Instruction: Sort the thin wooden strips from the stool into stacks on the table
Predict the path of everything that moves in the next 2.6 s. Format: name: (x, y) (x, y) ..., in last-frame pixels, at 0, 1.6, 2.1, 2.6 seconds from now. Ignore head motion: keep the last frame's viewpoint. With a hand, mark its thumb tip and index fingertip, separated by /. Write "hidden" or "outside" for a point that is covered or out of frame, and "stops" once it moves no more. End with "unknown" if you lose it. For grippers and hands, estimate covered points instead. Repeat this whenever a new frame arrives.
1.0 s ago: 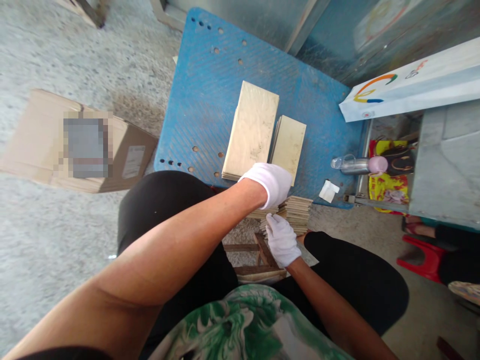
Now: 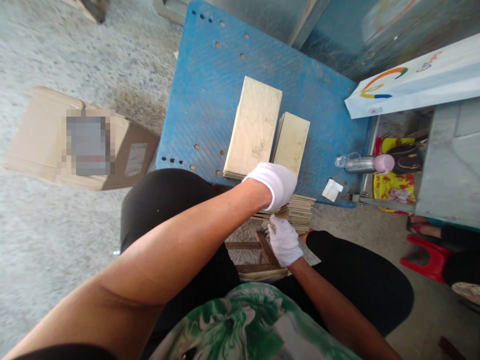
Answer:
thin wooden board: (275, 216) (300, 197) (299, 186) (302, 144)
left hand: (286, 198)/(283, 192) (323, 160)/(305, 168) (316, 156)/(304, 166) (303, 186)/(290, 181)
right hand: (272, 225)/(270, 218) (323, 183)/(324, 171) (274, 195)/(319, 176) (283, 142)/(323, 135)

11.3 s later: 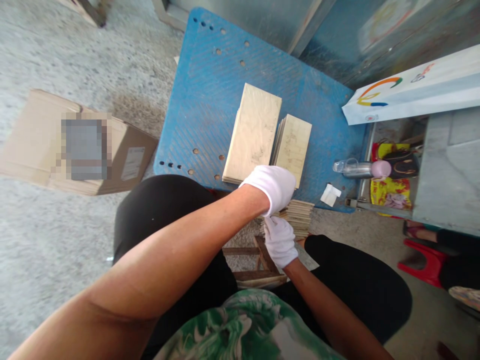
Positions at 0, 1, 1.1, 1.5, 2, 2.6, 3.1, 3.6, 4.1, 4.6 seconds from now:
thin wooden board: (273, 219) (269, 222) (270, 221) (277, 228) (299, 208) (315, 181) (302, 149) (292, 151) stops
right hand: (267, 224)/(265, 222) (258, 231)/(257, 230) (257, 230)/(257, 232) (294, 222)/(293, 224) (310, 201)/(324, 183) (281, 194)/(327, 175) (283, 148)/(314, 144) (276, 147)/(310, 143) (297, 142)/(312, 142) (280, 211)/(281, 208)

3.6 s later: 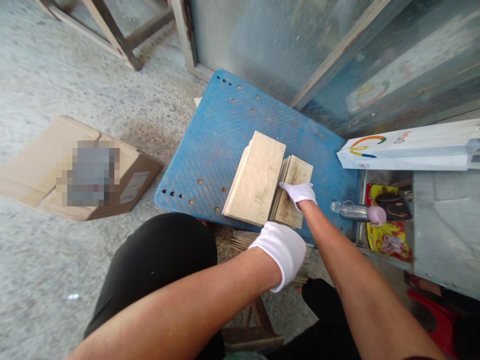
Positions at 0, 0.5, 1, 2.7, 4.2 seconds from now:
thin wooden board: hidden hidden hidden (271, 279) (307, 254)
left hand: (291, 261)/(290, 255) (290, 246)/(283, 242) (285, 234)/(276, 230) (287, 266)/(281, 253) (328, 236)/(300, 236)
right hand: (278, 184)/(311, 183) (300, 184)/(313, 184) (280, 252)/(281, 248) unknown

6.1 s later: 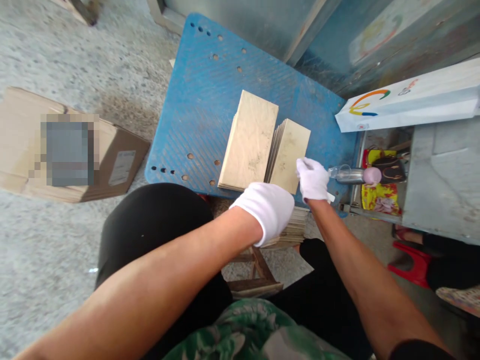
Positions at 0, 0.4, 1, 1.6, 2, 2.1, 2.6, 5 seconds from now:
thin wooden board: hidden hidden hidden (280, 234) (269, 230) (266, 231) (275, 242) (294, 149)
left hand: (283, 217)/(278, 213) (283, 208)/(273, 203) (283, 211)/(274, 204) (281, 215)/(274, 209) unknown
right hand: (299, 160)/(303, 160) (281, 223)/(281, 219) (268, 227)/(266, 225) (267, 233)/(268, 221) (261, 235)/(260, 229) (260, 235)/(259, 230) (267, 231)/(268, 233) (272, 159)/(302, 154)

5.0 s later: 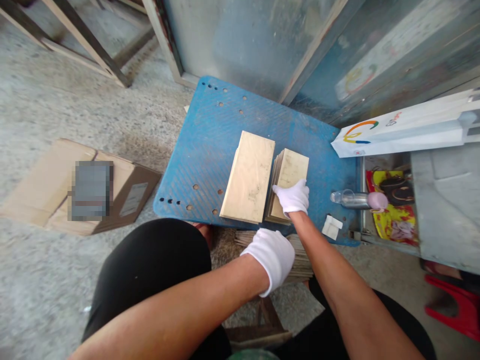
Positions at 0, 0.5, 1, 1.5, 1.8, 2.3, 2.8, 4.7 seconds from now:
thin wooden board: (290, 182) (298, 193) (298, 193) (298, 193) (298, 193) (298, 193) (298, 193) hidden
thin wooden board: hidden hidden hidden (273, 259) (268, 263) (269, 278) (300, 255) (292, 183)
right hand: (274, 187)/(303, 181) (302, 199)/(307, 196) (280, 252)/(286, 241) (274, 261)/(276, 253) (267, 266)/(268, 264) (291, 268)/(292, 271) (338, 231)/(331, 217) (277, 174)/(311, 174)

